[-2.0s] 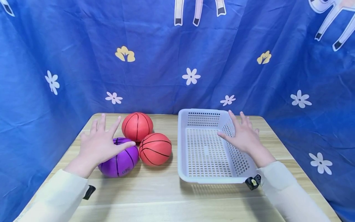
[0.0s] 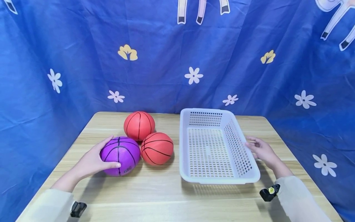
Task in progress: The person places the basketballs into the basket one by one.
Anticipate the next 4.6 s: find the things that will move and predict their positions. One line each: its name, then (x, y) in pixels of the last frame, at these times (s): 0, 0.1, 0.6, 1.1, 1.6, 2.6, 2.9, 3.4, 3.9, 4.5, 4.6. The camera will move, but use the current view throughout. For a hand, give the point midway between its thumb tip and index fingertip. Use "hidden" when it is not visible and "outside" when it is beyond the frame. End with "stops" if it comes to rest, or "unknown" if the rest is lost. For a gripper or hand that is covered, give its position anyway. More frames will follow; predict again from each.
purple basketball: (120, 157) (120, 156) (119, 156) (114, 150) (112, 133) (150, 113) (163, 110) (184, 109) (200, 110) (213, 113) (215, 114)
left hand: (106, 150) (106, 150) (106, 150) (97, 144) (94, 127) (136, 106) (149, 103) (171, 102) (188, 103) (202, 106) (204, 108)

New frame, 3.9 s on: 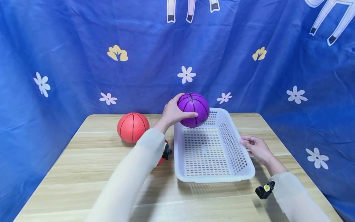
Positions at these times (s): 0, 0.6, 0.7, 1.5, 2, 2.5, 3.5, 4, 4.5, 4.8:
purple basketball: (193, 110) (207, 112) (209, 113) (213, 123) (211, 127) (209, 133) stops
left hand: (181, 103) (196, 105) (198, 107) (203, 117) (201, 121) (199, 113) (192, 105) (171, 107) (147, 108) (134, 110)

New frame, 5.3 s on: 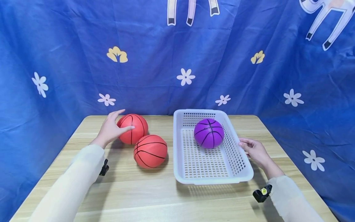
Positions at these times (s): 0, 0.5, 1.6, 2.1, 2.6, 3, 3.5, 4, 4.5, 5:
red basketball: (132, 129) (132, 129) (125, 119) (131, 110) (158, 114) (180, 126) (203, 142) (215, 153) (218, 158) (221, 159)
left hand: (119, 119) (118, 124) (110, 114) (115, 105) (141, 109) (166, 120) (190, 135) (202, 144) (207, 150) (212, 154)

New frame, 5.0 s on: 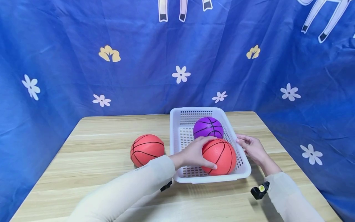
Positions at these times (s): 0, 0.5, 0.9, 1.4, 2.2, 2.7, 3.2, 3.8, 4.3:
left hand: (208, 152) (209, 156) (207, 153) (192, 141) (158, 130) (138, 134) (133, 147) stops

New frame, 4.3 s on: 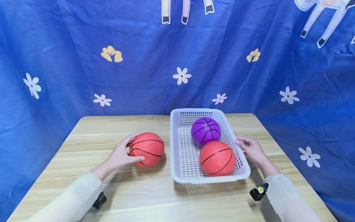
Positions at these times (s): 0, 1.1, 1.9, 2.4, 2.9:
red basketball: (147, 149) (174, 133) (189, 138) (193, 141) (193, 142)
left hand: (133, 146) (160, 127) (177, 131) (182, 135) (181, 137)

